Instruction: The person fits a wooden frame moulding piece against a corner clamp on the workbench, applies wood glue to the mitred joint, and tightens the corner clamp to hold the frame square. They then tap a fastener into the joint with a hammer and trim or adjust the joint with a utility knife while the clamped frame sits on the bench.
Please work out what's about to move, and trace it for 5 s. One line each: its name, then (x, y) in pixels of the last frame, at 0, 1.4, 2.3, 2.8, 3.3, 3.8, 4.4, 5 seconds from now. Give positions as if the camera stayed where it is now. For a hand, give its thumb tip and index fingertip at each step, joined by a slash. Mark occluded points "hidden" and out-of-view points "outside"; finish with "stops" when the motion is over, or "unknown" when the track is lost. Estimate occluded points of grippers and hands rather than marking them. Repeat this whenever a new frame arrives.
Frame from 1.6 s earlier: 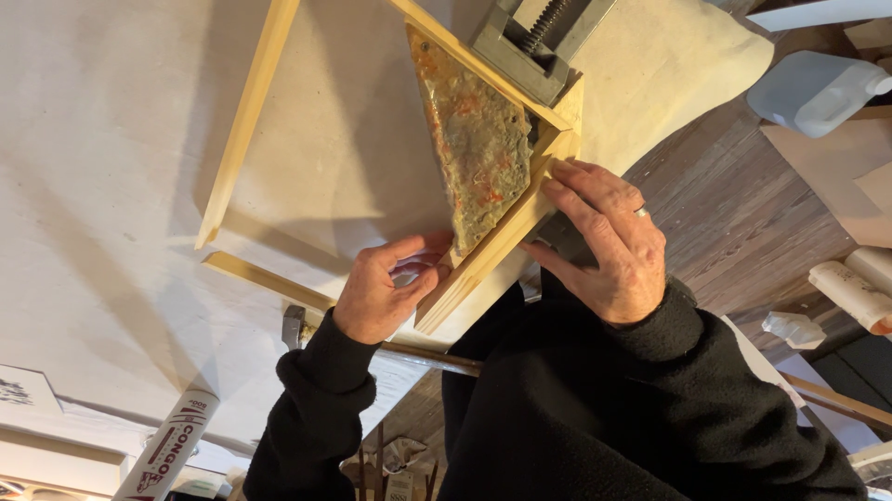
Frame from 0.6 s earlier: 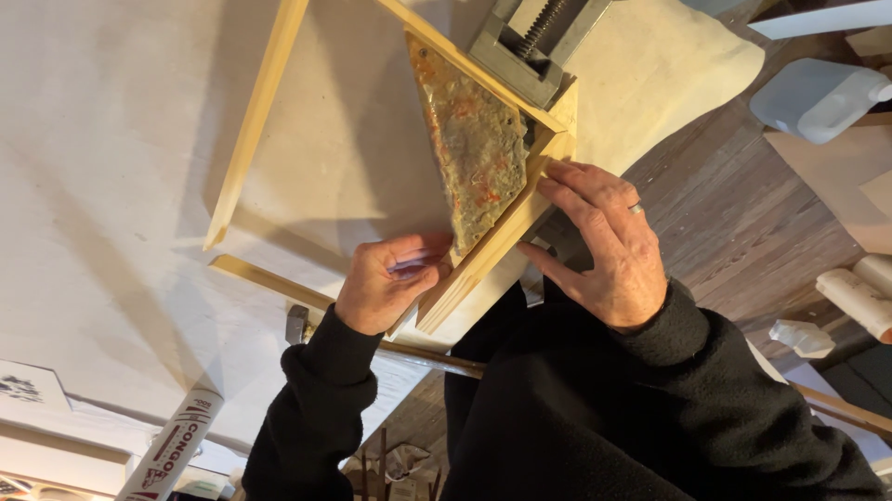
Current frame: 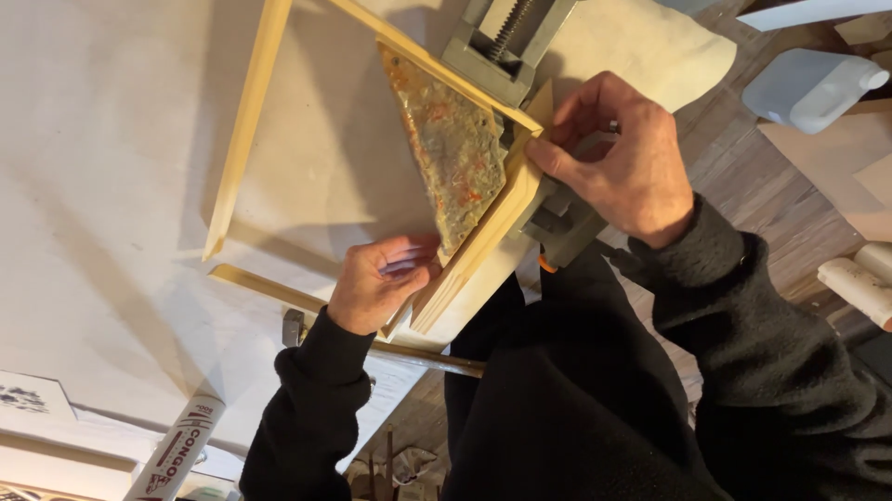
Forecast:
L-shaped wooden frame moulding: (443, 271) (454, 282) (470, 274) (471, 267) (477, 266) (474, 264) (471, 267) (468, 272)
mitred wooden spacer strip: (491, 234) (533, 222) (516, 233) (516, 229) (517, 227) (518, 224) (521, 223) (516, 232)
left hand: (429, 277)/(429, 248) (436, 306)/(437, 273) (447, 301)/(428, 263) (439, 307)/(445, 280) (440, 304)/(447, 294) (436, 302)/(441, 284) (435, 310)/(430, 275) (437, 308)/(430, 270)
right hand: (537, 152)/(562, 129) (583, 164)/(597, 125) (546, 166)/(588, 136) (547, 157)/(595, 131) (549, 151)/(592, 141) (551, 150)/(592, 142) (567, 159)/(597, 132) (549, 153)/(574, 126)

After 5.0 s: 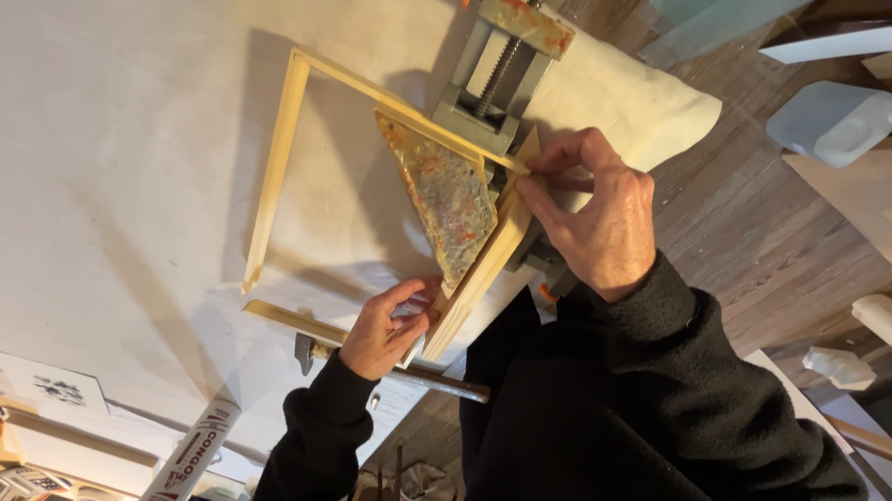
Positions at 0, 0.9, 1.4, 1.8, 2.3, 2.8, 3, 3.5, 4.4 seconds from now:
L-shaped wooden frame moulding: (454, 292) (457, 283) (452, 289) (452, 288) (454, 290) (455, 282) (458, 280) (442, 298) (391, 329)
black clamp screw handle: hidden hidden hidden (652, 307) (642, 312) (625, 293) (629, 292) (619, 294) (616, 302)
left hand: (429, 324)/(425, 287) (427, 317)/(425, 286) (423, 318)/(421, 288) (423, 317)/(420, 288) (422, 319)/(420, 288) (423, 309)/(423, 281) (423, 308)/(421, 279) (417, 325)/(414, 293) (539, 236)/(520, 189)
right hand: (525, 188)/(545, 165) (545, 193)/(557, 168) (611, 259)/(636, 219) (634, 306)/(626, 281) (639, 283)/(608, 313) (589, 293)/(622, 296) (602, 296)/(624, 299) (584, 298)/(617, 318) (590, 308)/(601, 314)

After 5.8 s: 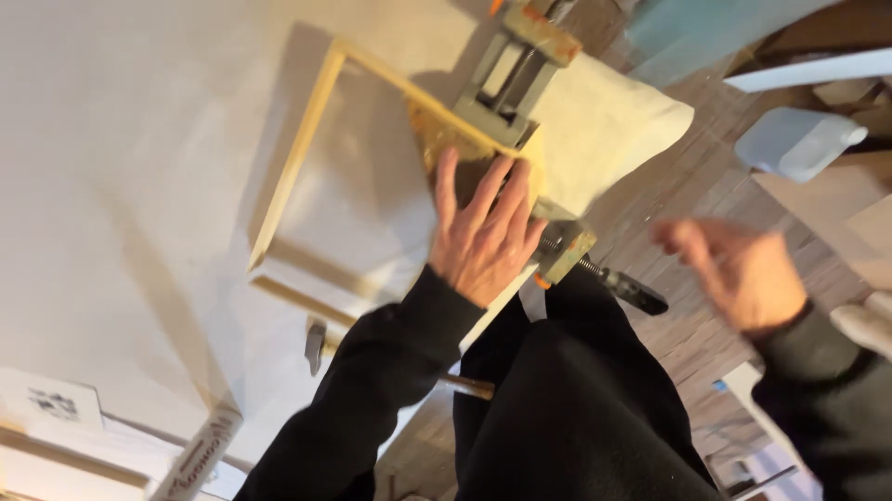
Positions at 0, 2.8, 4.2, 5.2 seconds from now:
L-shaped wooden frame moulding: (341, 319) (387, 267) stops
small metal V-nail: hidden hidden outside (406, 450)
short strip of metal V-nails: hidden hidden outside (353, 363)
left hand: (542, 216)/(528, 176) (385, 349)/(374, 350) outside (355, 364)/(347, 368)
right hand: (674, 240)/(661, 232) (526, 231)/(492, 219) outside (401, 455)/(410, 445)

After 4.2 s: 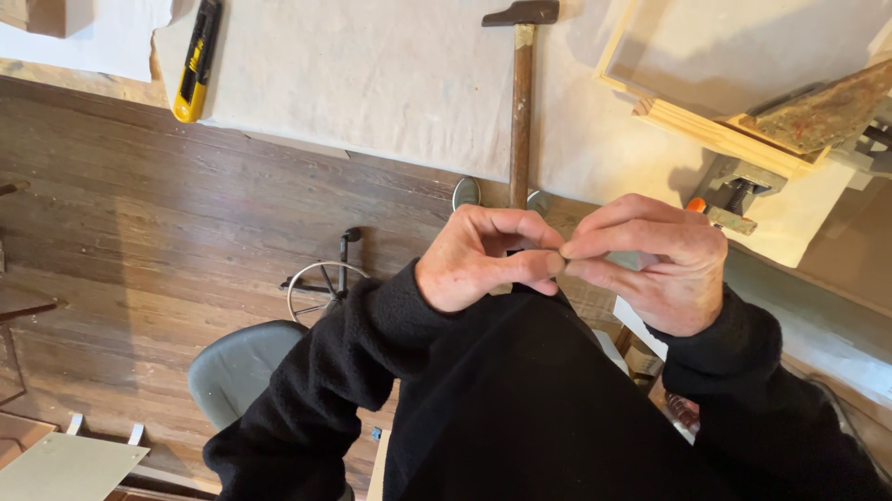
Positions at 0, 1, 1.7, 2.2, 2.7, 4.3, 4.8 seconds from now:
wooden-handled hammer: (521, 104) (521, 104) (521, 104) (521, 104) (521, 104) (591, 107) outside
small metal V-nail: (563, 256) (637, 217) (591, 230) (571, 249) (568, 260) (625, 235) (738, 317)
short strip of metal V-nails: (555, 255) (452, 113) (447, 122) stops
left hand: (548, 269)/(558, 256) (458, 117)/(455, 109) (581, 224)/(591, 231) (564, 226)/(561, 249) (465, 251)/(446, 260) (637, 242)/(625, 236) (732, 316)/(734, 311)
right hand: (570, 274)/(577, 253) (646, 214)/(638, 219) (598, 236)/(588, 253) (580, 258)/(575, 268) (573, 255)/(580, 274) (596, 213)/(615, 183) outside

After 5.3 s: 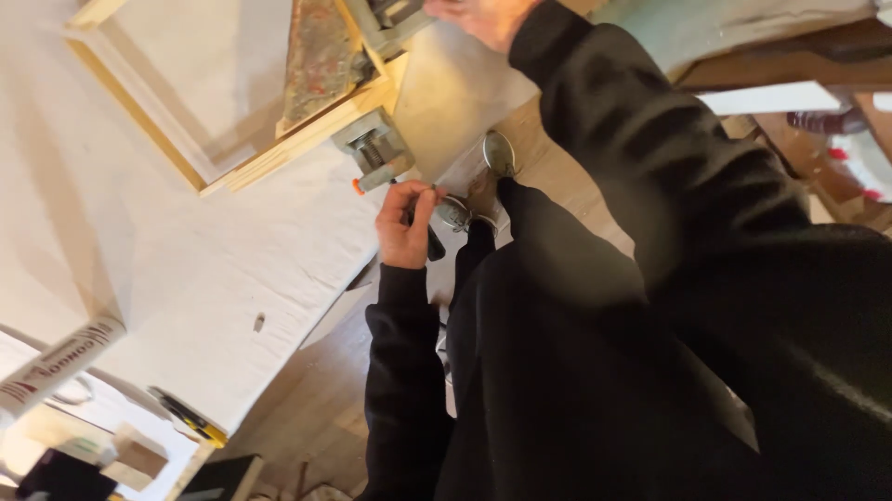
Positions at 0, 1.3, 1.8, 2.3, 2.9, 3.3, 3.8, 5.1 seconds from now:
wooden-handled hammer: hidden outside (345, 2) (344, 7) (350, 10) (408, 7) (437, 89) (419, 96)
small metal V-nail: (436, 192) (383, 62) stops
left hand: (429, 198)/(425, 193) (388, 75)/(379, 67) (384, 79)/(374, 70) stops

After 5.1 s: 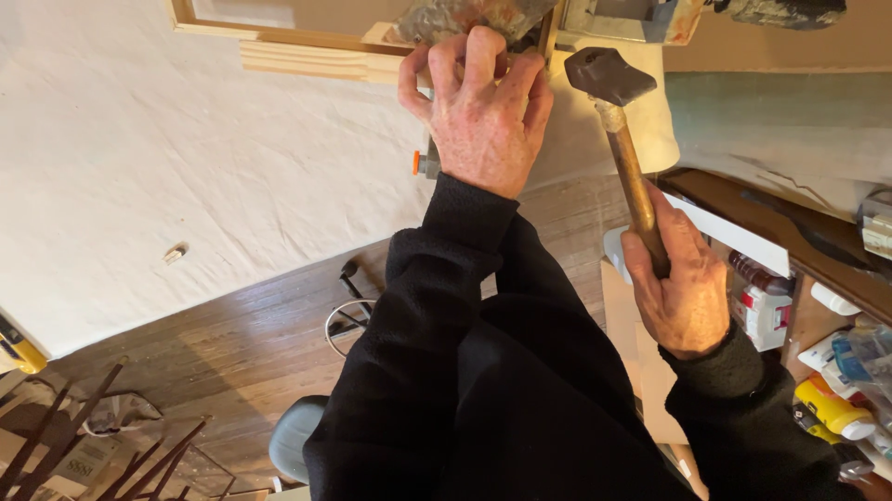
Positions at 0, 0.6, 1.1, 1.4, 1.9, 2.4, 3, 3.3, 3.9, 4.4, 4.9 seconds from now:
wooden-handled hammer: (626, 156) (613, 146) (612, 145) (786, 135) (814, 200) (774, 202) (621, 129) (674, 134) (788, 158) (698, 153) (658, 106)
left hand: (535, 76)/(532, 64) (537, 75)/(531, 62) (534, 73)/(529, 63) (540, 73)/(541, 57) (546, 66)/outside (546, 51)/outside (547, 62)/outside (544, 62)/outside (538, 63)/outside (542, 63)/outside (540, 61)/outside
right hand: (630, 240)/(647, 187) (626, 235)/(641, 180) (630, 234)/(639, 181) (708, 268)/(728, 216) (698, 311)/(699, 283) (715, 300)/(732, 288) (638, 249)/(653, 247) (658, 245)/(672, 244) (689, 272)/(691, 253) (668, 248)/(665, 241) (655, 231)/(670, 225)

